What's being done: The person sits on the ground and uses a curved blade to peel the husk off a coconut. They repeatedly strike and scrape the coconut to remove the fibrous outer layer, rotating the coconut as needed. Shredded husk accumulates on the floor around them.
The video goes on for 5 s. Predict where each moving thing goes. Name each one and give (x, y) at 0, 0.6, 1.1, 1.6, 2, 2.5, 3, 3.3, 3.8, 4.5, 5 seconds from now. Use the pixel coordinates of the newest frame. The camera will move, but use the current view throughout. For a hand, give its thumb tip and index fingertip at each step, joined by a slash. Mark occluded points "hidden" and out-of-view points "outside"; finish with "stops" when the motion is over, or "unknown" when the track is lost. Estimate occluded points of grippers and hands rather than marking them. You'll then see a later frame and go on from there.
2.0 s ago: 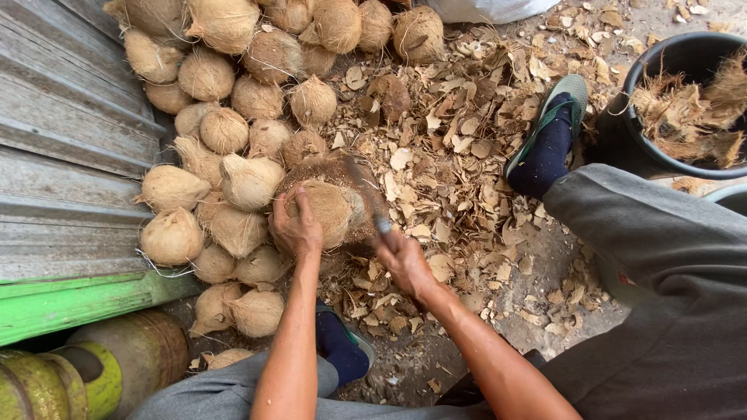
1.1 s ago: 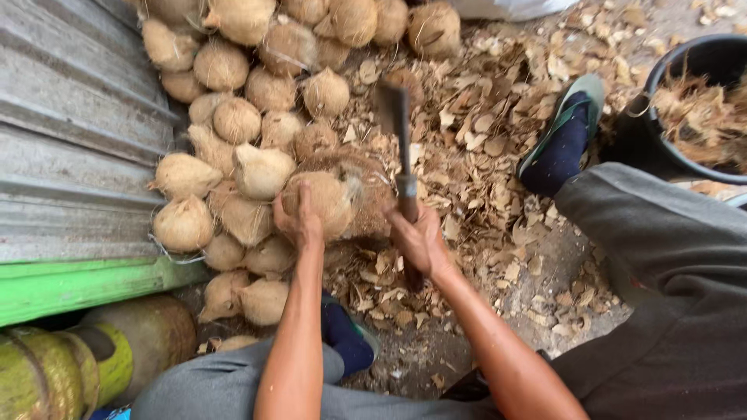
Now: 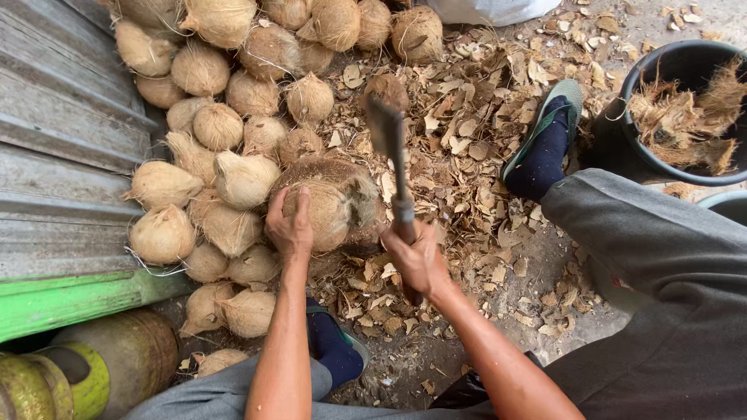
brown fibrous coconut: (313, 216) (311, 215) (303, 216) (302, 204) (295, 203) (297, 208) (312, 194) (307, 209) (326, 194) (320, 220) (325, 225)
cleaver with wooden handle: (403, 208) (392, 211) (406, 198) (414, 199) (414, 199) (414, 199) (414, 199) (414, 199) (414, 199) (422, 203) (396, 247)
clump of coconut husk: (358, 198) (351, 180) (351, 188) (341, 228) (333, 259) (357, 226) (340, 252) (534, 60) (724, 86) stops
left hand: (302, 188)/(287, 184) (282, 193)/(281, 205) (271, 193)/(277, 209) (295, 181)/(270, 180) (286, 175)/(267, 182) (309, 199)/(275, 169) (334, 226)/(297, 164) (327, 222)/(286, 175) (344, 225)/(335, 167) (341, 227)/(293, 188) (313, 204)/(303, 199)
right hand: (384, 232)/(393, 248) (374, 237)/(381, 253) (394, 223)/(404, 234) (332, 234)/(341, 184) (357, 259)/(361, 251) (332, 185)/(342, 183) (345, 203)/(335, 213) (604, 33)/(582, 50) (466, 170)/(476, 172) (424, 232)/(429, 218) (394, 276)/(403, 277)

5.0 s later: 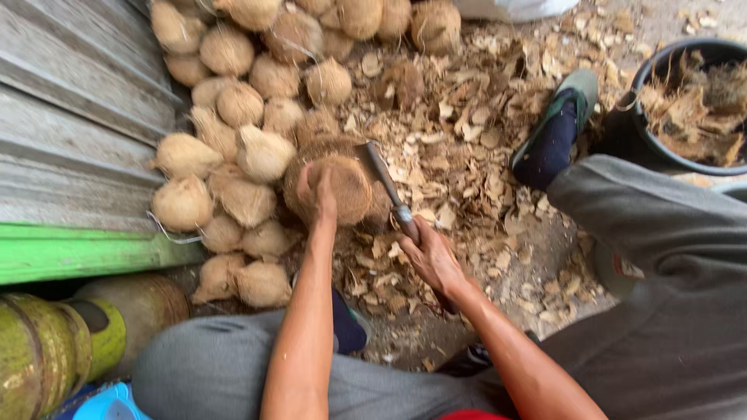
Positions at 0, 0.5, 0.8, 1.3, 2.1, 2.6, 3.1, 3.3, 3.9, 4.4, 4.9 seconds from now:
cleaver with wooden handle: (403, 213) (391, 213) (405, 208) (405, 218) (416, 187) (400, 210) (391, 208) (416, 203) (391, 213) (388, 212) (383, 230)
left hand: (326, 168)/(317, 166) (318, 157)/(323, 164) (318, 158)/(325, 164) (318, 158)/(325, 162) (313, 162)/(318, 166) (321, 160)/(319, 165) (324, 155)/(316, 156) (324, 162)/(311, 162) (322, 161)/(327, 167) (339, 161)/(333, 162) (319, 163)/(315, 165)
right hand: (400, 237)/(408, 240) (385, 229)/(397, 243) (391, 216)/(395, 227) (399, 230)/(402, 241) (399, 214)/(411, 228) (387, 226)/(391, 236) (384, 224)/(392, 239) (388, 221)/(396, 237) (379, 226)/(389, 239) (382, 231)/(396, 246) (373, 244)/(384, 258)

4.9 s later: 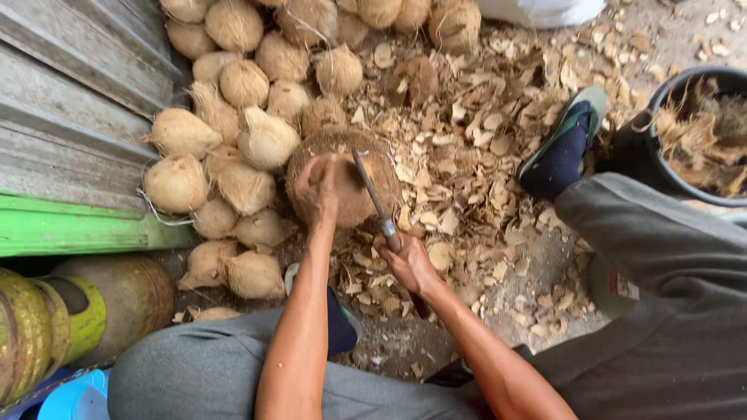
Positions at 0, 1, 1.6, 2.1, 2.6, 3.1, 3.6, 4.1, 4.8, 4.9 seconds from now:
brown fibrous coconut: (335, 189) (324, 191) (324, 191) (323, 192) (323, 194) (322, 196) (329, 191) (331, 194) (324, 201) (330, 191)
cleaver with wooden handle: (388, 228) (392, 224) (380, 221) (386, 219) (387, 215) (392, 216) (397, 202) (389, 210) (385, 222) (387, 217)
left hand: (330, 154)/(323, 155) (309, 168)/(310, 164) (312, 164)/(297, 180) (310, 160)/(287, 178) (309, 162)/(290, 176) (315, 166)/(298, 166) (319, 161)/(319, 158) (320, 159)/(318, 158) (318, 173)/(312, 163) (319, 180)/(311, 167)
right hand: (377, 242)/(387, 256) (386, 249)/(396, 257) (380, 244)/(385, 252) (376, 236)/(384, 246) (377, 235)/(388, 243) (384, 236)/(390, 242) (380, 222)/(400, 239) (379, 225)/(382, 233) (377, 242)/(380, 240) (381, 244)/(381, 248)

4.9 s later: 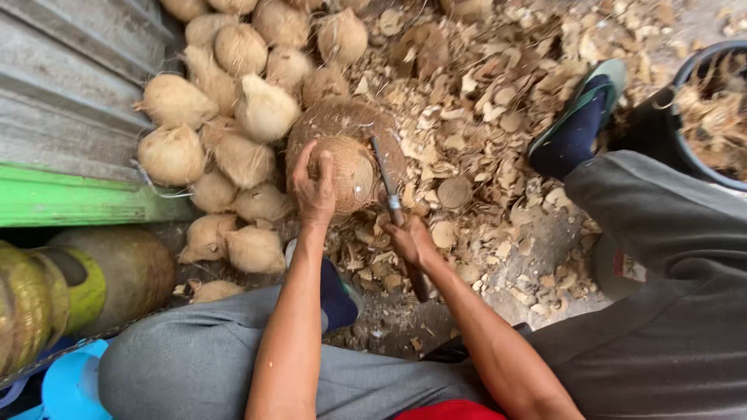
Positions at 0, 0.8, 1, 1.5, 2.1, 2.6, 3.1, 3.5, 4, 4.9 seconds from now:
cleaver with wooden handle: (393, 203) (399, 206) (400, 206) (402, 207) (400, 209) (406, 198) (395, 200) (392, 204) (403, 184) (404, 188)
left hand: (324, 163)/(317, 148) (324, 159)/(311, 157) (324, 159)/(311, 158) (323, 156)/(311, 158) (325, 155)/(310, 157) (344, 158)/(313, 146) (323, 145)/(324, 148) stops
right hand: (387, 231)/(387, 235) (389, 224)/(399, 228) (392, 225)/(397, 234) (398, 225)/(400, 235) (395, 225)/(402, 237) (393, 215)/(403, 226) (382, 217)/(402, 231) (379, 218)/(393, 232) (387, 203)/(389, 216) (393, 213)/(416, 225)

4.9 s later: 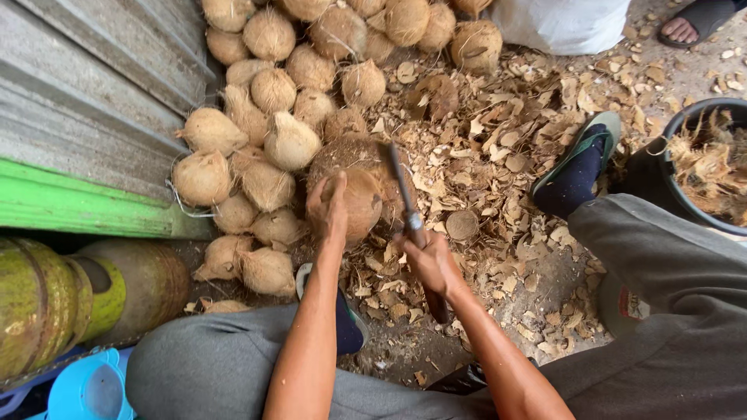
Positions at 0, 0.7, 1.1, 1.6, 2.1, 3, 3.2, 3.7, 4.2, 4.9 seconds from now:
brown fibrous coconut: (347, 204) (345, 206) (344, 201) (341, 217) (335, 209) (337, 208) (337, 207) (335, 208) (337, 218) (343, 203)
cleaver with wooden handle: (414, 220) (400, 231) (403, 225) (410, 225) (400, 230) (398, 228) (411, 227) (399, 228) (403, 230) (409, 229)
left hand: (339, 176)/(334, 180) (333, 174)/(332, 177) (339, 177)/(326, 177) (329, 184)/(316, 185) (326, 180)/(332, 187) (316, 173)/(328, 188) (317, 175)/(326, 194) (322, 180)/(324, 192) (333, 181)/(329, 188) (332, 171)/(321, 185)
right hand: (403, 243)/(425, 256) (385, 244)/(392, 256) (388, 240)/(397, 256) (398, 242)/(414, 241) (393, 245)/(400, 252) (384, 241)/(392, 256) (385, 234)/(393, 252) (384, 242)/(388, 245) (392, 246)/(398, 247) (391, 235)/(400, 252)

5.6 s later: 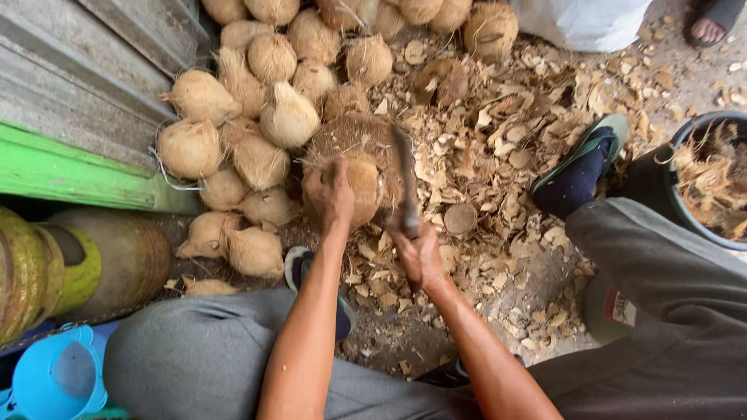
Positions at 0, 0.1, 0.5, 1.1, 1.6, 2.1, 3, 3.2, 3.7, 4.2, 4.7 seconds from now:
brown fibrous coconut: (344, 190) (343, 183) (339, 192) (341, 196) (339, 205) (344, 192) (345, 192) (343, 189) (338, 199) (335, 197) (335, 207)
cleaver with wooden handle: (410, 217) (404, 210) (409, 208) (420, 223) (396, 226) (415, 206) (414, 217) (411, 214) (419, 207) (425, 218) (393, 225)
left hand: (335, 155)/(336, 176) (331, 152)/(338, 171) (328, 161)/(326, 172) (329, 160)/(332, 174) (333, 160)/(332, 172) (347, 170)/(328, 163) (338, 167)/(332, 165) (336, 165)/(328, 159) (327, 167)/(325, 173) (325, 163)/(318, 180) (335, 173)/(321, 179)
right hand: (392, 230)/(395, 240) (390, 231)/(392, 231) (394, 223)/(402, 236) (392, 225)/(399, 242) (389, 239)/(392, 247) (402, 226)/(412, 235) (397, 225)/(398, 233) (399, 229)/(397, 236) (402, 228)/(411, 241) (393, 222)/(398, 237) (381, 240)/(388, 251)

